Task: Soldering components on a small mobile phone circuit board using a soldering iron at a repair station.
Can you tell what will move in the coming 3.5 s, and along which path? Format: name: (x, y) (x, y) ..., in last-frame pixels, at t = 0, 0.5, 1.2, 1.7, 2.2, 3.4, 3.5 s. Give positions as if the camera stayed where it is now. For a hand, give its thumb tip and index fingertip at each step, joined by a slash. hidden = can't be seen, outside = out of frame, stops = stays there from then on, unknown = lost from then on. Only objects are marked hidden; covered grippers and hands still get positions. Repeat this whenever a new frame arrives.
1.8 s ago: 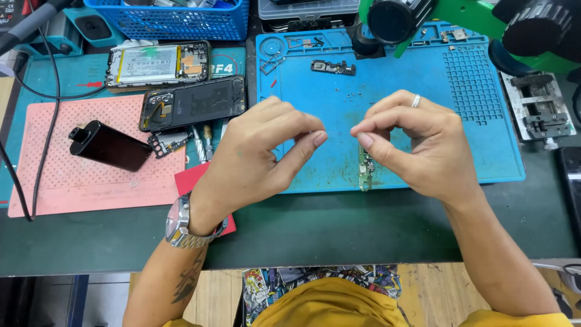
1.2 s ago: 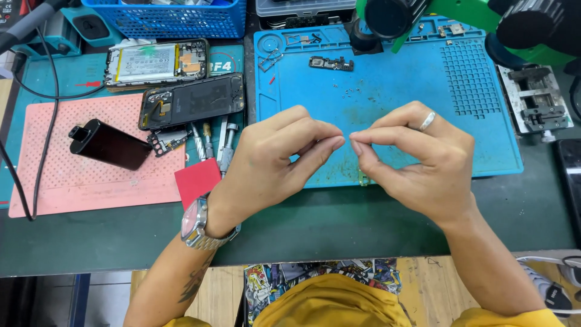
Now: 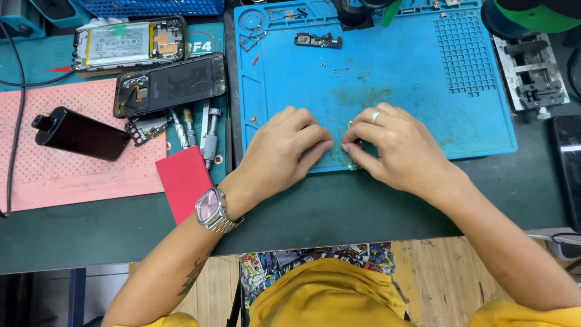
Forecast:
small green circuit board: (354, 148) (354, 148) (354, 148) (354, 148) (354, 148) (316, 125) (320, 122)
left hand: (332, 142)/(325, 142) (332, 141)/(324, 140) (349, 142)/(341, 134) (347, 147)/(350, 141) (342, 139)/(365, 135) (318, 160)/(322, 139) (321, 163)/(326, 138)
right hand: (344, 146)/(349, 144) (343, 143)/(347, 143) (350, 144)/(341, 136) (373, 121)/(360, 133) (396, 122)/(392, 131) (348, 142)/(343, 134) (346, 143)/(340, 138)

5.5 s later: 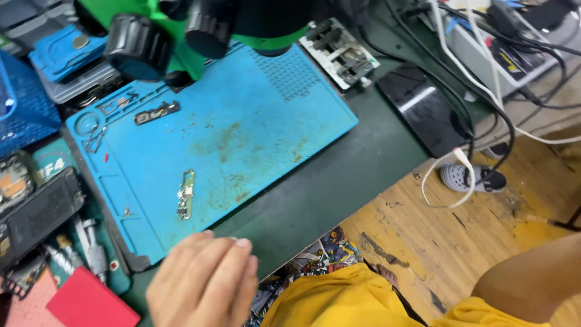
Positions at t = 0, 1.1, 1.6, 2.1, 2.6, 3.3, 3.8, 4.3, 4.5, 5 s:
small green circuit board: (186, 194) (186, 194) (186, 194) (186, 194) (186, 194) (163, 190) stops
black corded soldering iron: hidden hidden hidden (157, 225) (135, 250) (137, 273) (142, 272) (146, 269) (145, 270) (149, 271)

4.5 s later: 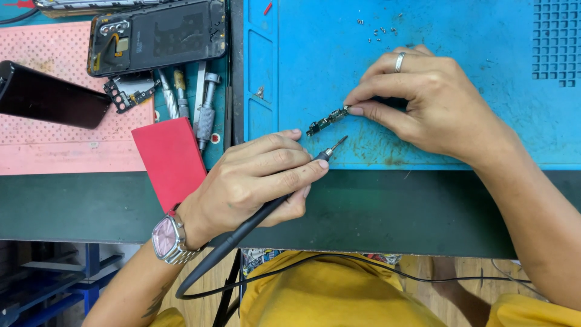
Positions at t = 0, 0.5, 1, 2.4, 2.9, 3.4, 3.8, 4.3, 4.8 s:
small green circuit board: (328, 120) (327, 120) (327, 119) (327, 117) (327, 114) (323, 122) (322, 111) (323, 112) (328, 108)
black corded soldering iron: (271, 205) (273, 209) (268, 202) (273, 212) (268, 201) (280, 162) (281, 159) (300, 153) (308, 157)
left hand: (312, 179)/(323, 169) (313, 181)/(324, 173) (300, 175)/(313, 163) (311, 186)/(321, 175) (300, 179)/(310, 157) (297, 140)/(298, 139) (296, 130)/(298, 133) (299, 128)/(309, 128) (308, 137)/(322, 135)
right hand: (353, 111)/(347, 102) (353, 110)/(348, 101) (355, 117)/(350, 106) (340, 124)/(345, 112) (353, 113)/(339, 97) (349, 119)/(340, 106) (361, 142)/(333, 123) (382, 150)/(348, 138) (397, 151)/(404, 123)

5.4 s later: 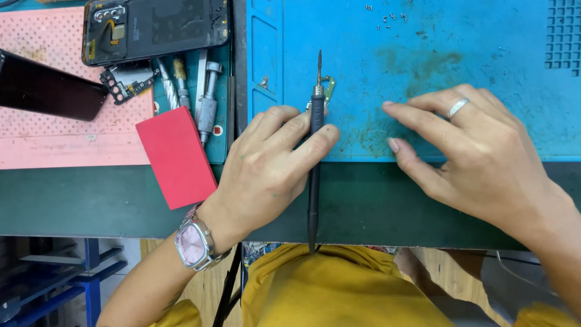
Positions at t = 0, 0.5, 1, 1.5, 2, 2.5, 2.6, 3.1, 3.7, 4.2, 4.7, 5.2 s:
black corded soldering iron: (316, 150) (310, 151) (314, 144) (316, 146) (318, 156) (314, 155) (313, 155) (312, 223) (314, 232) (315, 229) stops
left hand: (309, 131)/(328, 133) (322, 141)/(336, 137) (320, 139)/(334, 142) (325, 140)/(334, 142) (312, 144)/(338, 159) (316, 154)/(338, 157) (317, 156)/(334, 157) (344, 200)/(346, 162) (338, 192)/(346, 173) (337, 192)/(344, 169) (337, 190)/(346, 169) (337, 190)/(349, 170)
right hand: (402, 152)/(390, 111) (373, 139)/(386, 132) (387, 145)/(386, 132) (373, 135)/(379, 124) (368, 166)/(363, 149) (370, 165)/(363, 148) (373, 158)/(376, 153) (382, 152)/(379, 132) (378, 147)/(377, 137) (376, 143)/(378, 141) (376, 139)/(378, 144) (377, 138)/(379, 143)

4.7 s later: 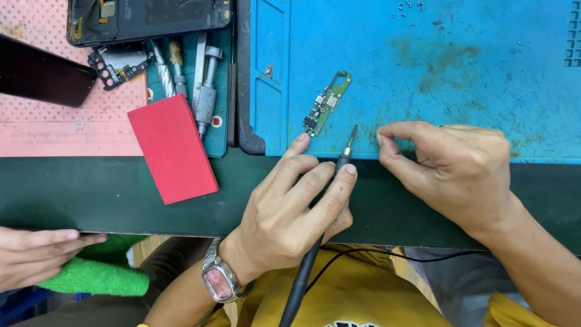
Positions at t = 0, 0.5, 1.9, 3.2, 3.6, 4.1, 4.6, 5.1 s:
small green circuit board: (327, 104) (327, 104) (327, 104) (327, 104) (327, 104) (327, 104) (342, 75) (333, 44)
black corded soldering iron: (320, 232) (321, 231) (313, 225) (311, 240) (308, 239) (304, 244) (324, 127) (233, 39)
left hand: (342, 191)/(354, 169) (343, 191)/(357, 171) (338, 173)/(347, 158) (342, 182)/(350, 169) (342, 185)/(353, 172) (340, 191)/(349, 174) (320, 82)/(328, 87) (280, 11)/outside
right hand: (383, 137)/(385, 142) (383, 136)/(386, 141) (379, 115)/(381, 121) (373, 118)/(375, 120) (372, 118)/(376, 118) (373, 119)/(375, 118) (398, 51)/(407, 60) (394, 17)/(402, 31)

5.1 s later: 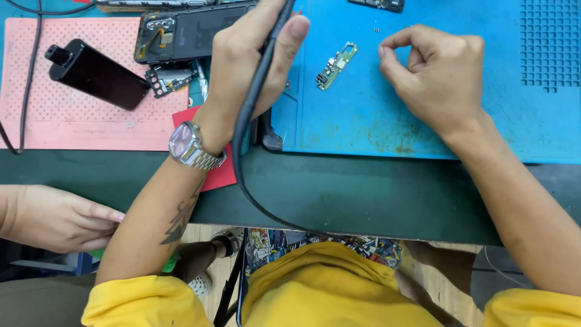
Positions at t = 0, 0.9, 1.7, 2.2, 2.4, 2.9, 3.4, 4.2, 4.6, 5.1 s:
black corded soldering iron: (268, 53) (229, 58) (199, 31) (210, 36) (215, 38) (217, 41) (220, 41) (221, 42) stops
left hand: (303, 33)/outside (266, 28)/(272, 12) (252, 46)/(270, 58) (251, 42)/(268, 55) (250, 43)/(268, 57) (253, 46)/(267, 61) (254, 49)/(267, 64) (253, 47)/(266, 61) (254, 47)/(267, 63) (260, 44)/(275, 59)
right hand: (385, 47)/(391, 57) (386, 67)/(391, 70) (377, 77)/(382, 79) (376, 77)/(381, 80) stops

